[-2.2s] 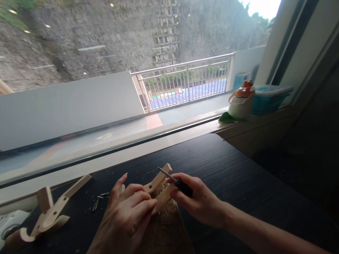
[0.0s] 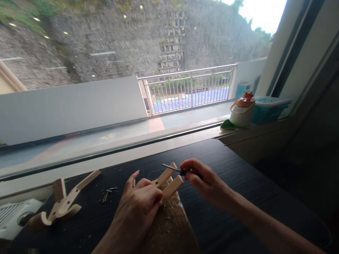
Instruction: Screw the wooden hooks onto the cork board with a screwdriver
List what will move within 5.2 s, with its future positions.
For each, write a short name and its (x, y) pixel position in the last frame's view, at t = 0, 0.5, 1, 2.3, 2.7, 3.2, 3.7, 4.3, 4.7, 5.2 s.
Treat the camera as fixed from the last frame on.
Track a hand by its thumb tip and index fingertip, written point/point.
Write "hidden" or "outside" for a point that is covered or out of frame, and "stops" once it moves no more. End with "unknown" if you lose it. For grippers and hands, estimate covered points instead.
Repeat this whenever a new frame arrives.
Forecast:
black-handled screwdriver: (183, 172) (174, 192) hidden (156, 185) (156, 185) (152, 189) (149, 191) (151, 186) (151, 191) (151, 189)
wooden hook: (166, 194) (161, 202) (161, 202) (161, 201) (161, 199) stops
left hand: (156, 197)/(163, 200) (155, 198)/(165, 185) (156, 198)/(165, 186) (158, 196)/(164, 183) (158, 197)/(163, 188) (158, 196)/(160, 196) (158, 199)/(160, 205) (159, 197)/(158, 207) (159, 196)/(159, 204) (158, 196)/(159, 204)
right hand: (189, 174)/(180, 169) (179, 193)/(169, 201) unknown

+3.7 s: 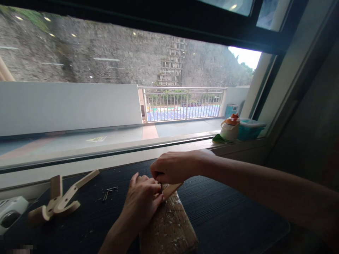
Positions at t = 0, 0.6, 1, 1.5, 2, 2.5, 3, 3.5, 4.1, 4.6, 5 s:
wooden hook: (166, 193) (166, 193) (166, 193) (166, 192) (167, 193) (158, 199) (163, 194) (166, 191) stops
left hand: (162, 194)/(163, 200) (163, 193)/(162, 201) (163, 192)/(162, 199) (162, 192)/(162, 199) (162, 194)/(163, 201) (142, 182)/(140, 184) (166, 221)/(168, 203) (171, 214)/(165, 192) stops
right hand: (159, 178)/(160, 183) (160, 183)/(156, 177) (162, 180)/(161, 183) (166, 180)/(162, 180) (165, 182)/(167, 182) (166, 181)/(166, 182) (166, 180)/(165, 182) (166, 182)/(162, 181) (163, 181)/(161, 178) (163, 174)/(159, 178) (163, 176)/(152, 174)

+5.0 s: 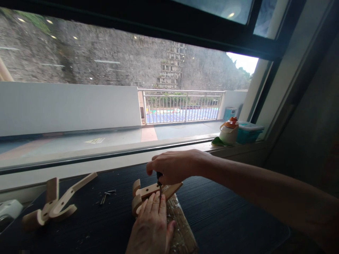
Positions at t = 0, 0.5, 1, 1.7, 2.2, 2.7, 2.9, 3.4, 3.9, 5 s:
wooden hook: (167, 194) (167, 194) (158, 202) stops
left hand: (170, 219)/(164, 195) (170, 220)/(165, 197) (147, 180)/(145, 175) (151, 190)/(150, 182) (159, 183)/(156, 180) (159, 183)/(157, 182) (160, 185)/(157, 183) (162, 186)/(160, 184) (162, 186)/(161, 185) (161, 188)/(161, 187)
right hand: (163, 179)/(151, 177) (160, 176)/(155, 175) (162, 169)/(151, 166) (163, 173)/(153, 167) (161, 172)/(150, 172) (159, 173)/(151, 172) (160, 173)/(152, 172) (158, 174)/(157, 172) (160, 174)/(151, 169) (162, 172)/(151, 169)

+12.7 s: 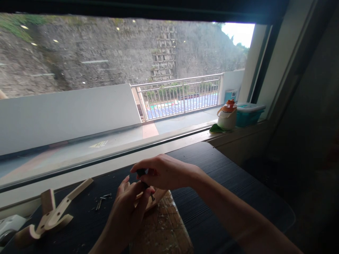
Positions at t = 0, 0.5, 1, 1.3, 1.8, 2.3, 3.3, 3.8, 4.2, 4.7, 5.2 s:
right hand: (144, 179)/(130, 174) (143, 178)/(131, 176) (143, 179)/(130, 175) (142, 181)/(132, 175) (140, 180)/(129, 175) (138, 182)/(129, 177) (139, 184)/(132, 176) (139, 184)/(132, 177) (141, 181)/(133, 174) (140, 182)/(133, 173) (142, 184)/(133, 177)

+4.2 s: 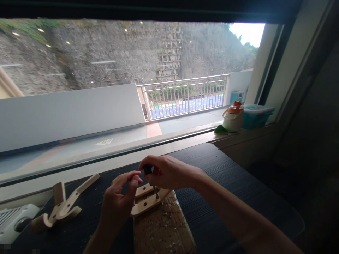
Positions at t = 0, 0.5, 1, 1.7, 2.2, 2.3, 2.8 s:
black-handled screwdriver: (151, 181) (153, 180) (151, 181) (146, 178) (144, 180) (144, 180) (149, 177)
right hand: (147, 178)/(139, 170) (146, 179)/(139, 170) (148, 181)/(140, 174) (138, 183)/(138, 174) (139, 184)/(132, 176) (138, 185)/(132, 176) (142, 176)/(140, 170)

